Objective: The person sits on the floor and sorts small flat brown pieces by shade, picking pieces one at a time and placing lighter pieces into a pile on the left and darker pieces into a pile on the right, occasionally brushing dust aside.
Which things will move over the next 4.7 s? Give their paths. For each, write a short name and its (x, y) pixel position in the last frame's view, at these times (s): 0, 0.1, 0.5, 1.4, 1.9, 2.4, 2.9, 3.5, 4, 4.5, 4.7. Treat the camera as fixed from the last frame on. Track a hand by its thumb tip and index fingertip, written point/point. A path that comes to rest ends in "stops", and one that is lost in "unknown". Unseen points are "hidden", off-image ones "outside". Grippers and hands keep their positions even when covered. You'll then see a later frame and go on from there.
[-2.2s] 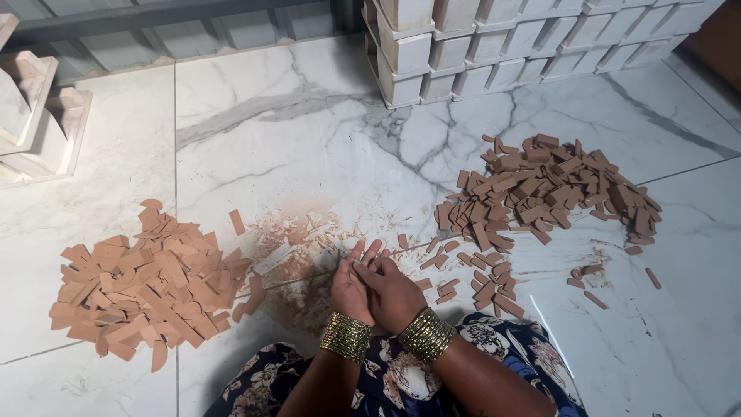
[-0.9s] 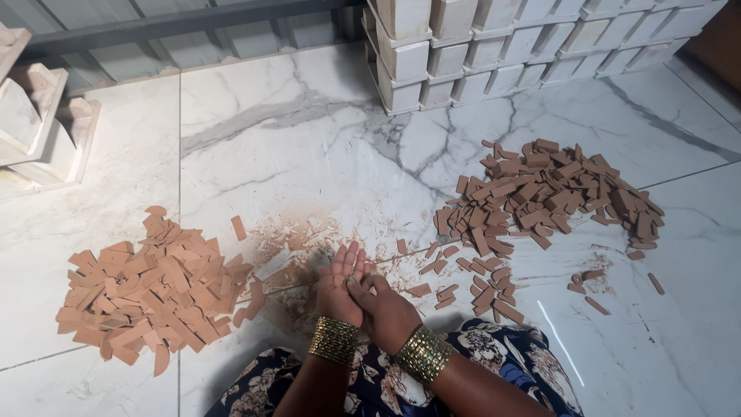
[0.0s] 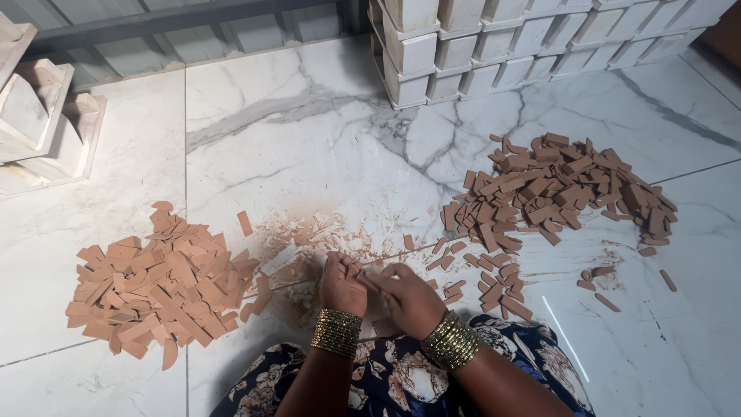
small bunch of flat brown pieces: (364, 278) (368, 272) (368, 277) (354, 279) (349, 278) (368, 277) (362, 285) (358, 269) (242, 269) hidden hidden
left hand: (330, 247)/(339, 252) (345, 256)/(355, 254) (349, 256)/(359, 260) (328, 256)/(336, 262) (329, 251)/(335, 249) (346, 267)/(364, 262) (339, 253)/(344, 251) (341, 251)/(349, 246) (244, 261)/(231, 271) (392, 270)/(377, 252) (405, 282)/(399, 269)
right hand: (384, 295)/(365, 274) (384, 287)/(366, 262) (382, 296)/(367, 274) (373, 305)/(357, 285) (377, 314)/(365, 298) (373, 296)/(361, 277) (378, 306)/(359, 290) (371, 283)/(369, 260) (256, 275)/(249, 259) (467, 276)/(475, 269) (449, 288)/(450, 286)

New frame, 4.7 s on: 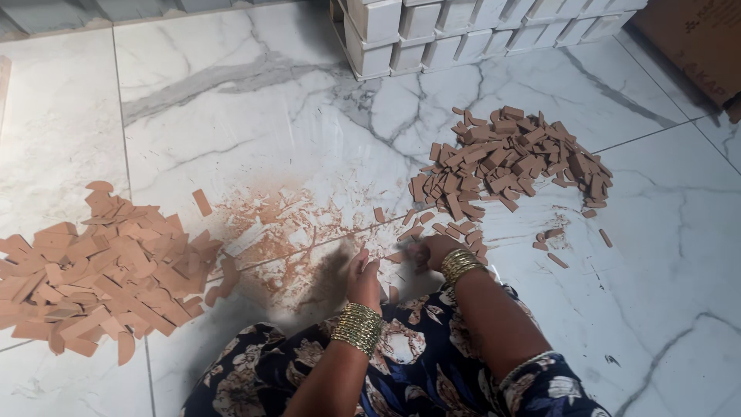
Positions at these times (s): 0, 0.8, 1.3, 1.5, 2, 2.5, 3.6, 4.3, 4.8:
small bunch of flat brown pieces: hidden (372, 262) (376, 258) (378, 258) (370, 259) (357, 252) (359, 247) (347, 256) (343, 249)
left hand: (375, 257)/(367, 245) (365, 249)/(364, 243) (371, 247)/(369, 240) (374, 247)/(372, 241) (367, 252)/(367, 246) (329, 249)/(356, 234) (336, 245)/(343, 230) (311, 241)/(334, 225) (311, 241)/(344, 224)
right hand: (417, 260)/(417, 258) (407, 260)/(402, 238) (410, 262)/(408, 247) (404, 259)/(397, 242) (395, 265)/(399, 248) (370, 274)/(356, 252) (376, 258)/(360, 233) (353, 281)/(336, 257) (351, 267)/(340, 249)

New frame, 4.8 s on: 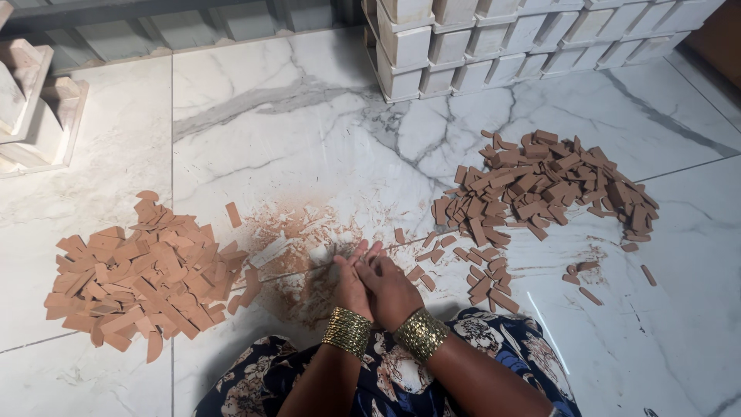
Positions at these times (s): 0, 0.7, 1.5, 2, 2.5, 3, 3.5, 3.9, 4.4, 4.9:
left hand: (332, 256)/(366, 241) (322, 258)/(355, 238) (343, 253)/(382, 239) (332, 258)/(364, 245) (348, 258)/(370, 246) (355, 258)/(356, 245) (342, 258)/(365, 252) (343, 262)/(372, 250) (324, 265)/(348, 250) (332, 263)/(355, 249)
right hand: (368, 285)/(358, 267) (382, 275)/(369, 250) (370, 283)/(357, 261) (372, 294)/(358, 270) (372, 284)/(371, 257) (383, 283)/(383, 255) (372, 288)/(361, 265) (368, 285)/(359, 266) (367, 298)/(358, 270) (371, 297)/(364, 267)

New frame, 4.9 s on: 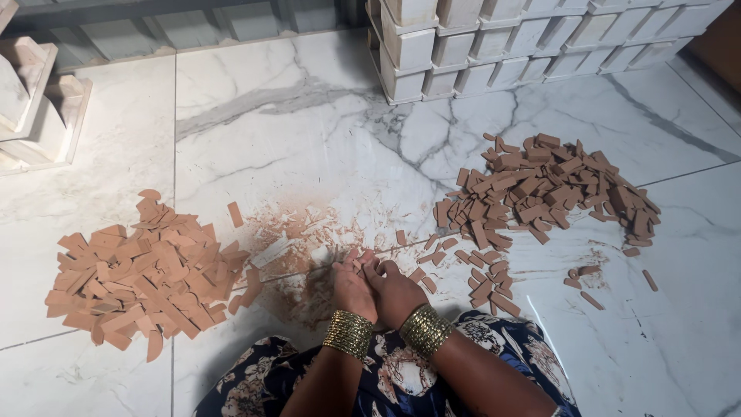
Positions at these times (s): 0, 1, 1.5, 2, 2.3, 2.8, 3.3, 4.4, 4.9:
small bunch of flat brown pieces: (365, 269) (376, 271) (371, 272) (358, 278) (288, 273) hidden hidden hidden hidden
small bunch of flat brown pieces: hidden hidden hidden hidden hidden hidden hidden (366, 263) (355, 279)
left hand: (333, 264)/(356, 250) (339, 259)/(366, 250) (351, 247)/(359, 252) (338, 249)/(343, 250) (264, 258)/(270, 255) (244, 261)/(230, 248) (372, 269)/(369, 260) (328, 257)/(355, 242) (314, 255)/(346, 235)
right hand: (372, 298)/(364, 268) (385, 293)/(375, 272) (380, 308)/(376, 266) (361, 291)/(367, 259) (282, 281)/(287, 268) (322, 276)/(331, 252) (420, 286)/(433, 268) (374, 265)/(370, 247) (363, 295)/(350, 277)

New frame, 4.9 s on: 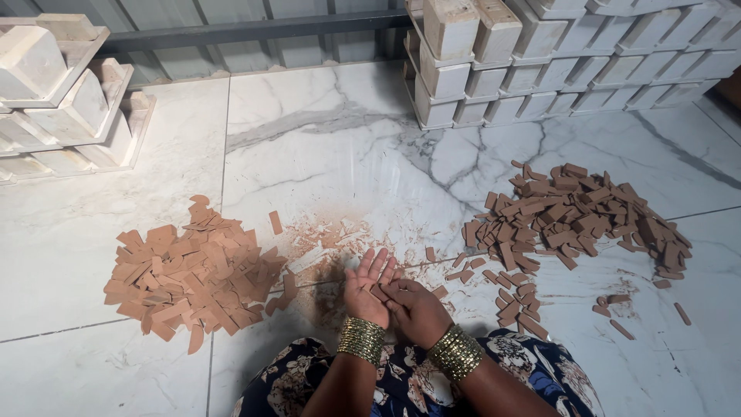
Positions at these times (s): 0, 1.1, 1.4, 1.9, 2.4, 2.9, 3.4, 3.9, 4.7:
small bunch of flat brown pieces: (381, 292) (379, 283) (374, 295) (381, 285) (379, 285) (386, 279) (387, 276) (382, 280) (395, 273)
left hand: (343, 267)/(374, 250) (338, 266)/(392, 257) (323, 266)/(375, 249) (335, 267)/(384, 253) (338, 268)/(385, 255) (345, 265)/(384, 249) (351, 269)/(394, 255) (356, 268)/(389, 251) (382, 271)/(399, 263)
right hand: (390, 308)/(377, 289) (385, 301)/(372, 282) (380, 309)/(367, 290) (384, 302)/(373, 281) (385, 297)/(377, 276) (388, 294)/(390, 265) (394, 287)/(387, 262) (387, 295)/(383, 269) (403, 283)/(395, 260)

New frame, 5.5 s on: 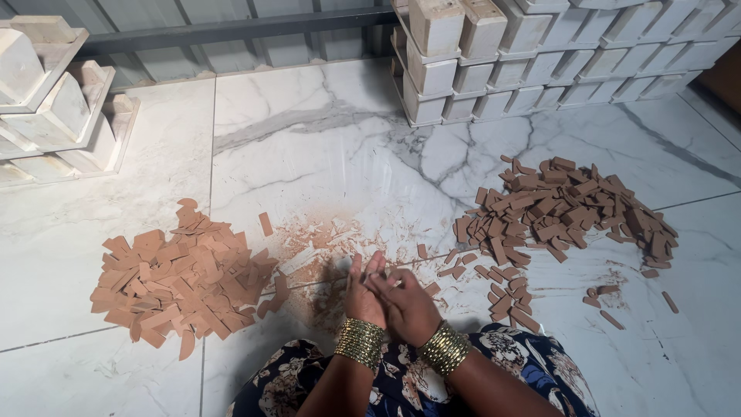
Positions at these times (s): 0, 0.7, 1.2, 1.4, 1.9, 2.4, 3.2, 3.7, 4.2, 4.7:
small bunch of flat brown pieces: (373, 281) (386, 269) (375, 285) (368, 289) (371, 281) (373, 285) (372, 279) (371, 288) (378, 285) (379, 290)
left hand: (350, 267)/(359, 254) (351, 266)/(380, 251) (336, 265)/(381, 252) (328, 266)/(379, 252) (333, 268)/(386, 259) (332, 271)/(385, 264) (336, 270)/(383, 259) (331, 271)/(369, 252) (339, 269)/(383, 256) (336, 271)/(379, 257)
right hand: (387, 297)/(374, 274) (395, 281)/(384, 258) (383, 300)/(370, 279) (378, 307)/(363, 285) (377, 296)/(366, 275) (378, 295)/(368, 273) (378, 290)/(372, 266) (374, 293)/(372, 267) (388, 300)/(376, 271) (389, 307)/(374, 279)

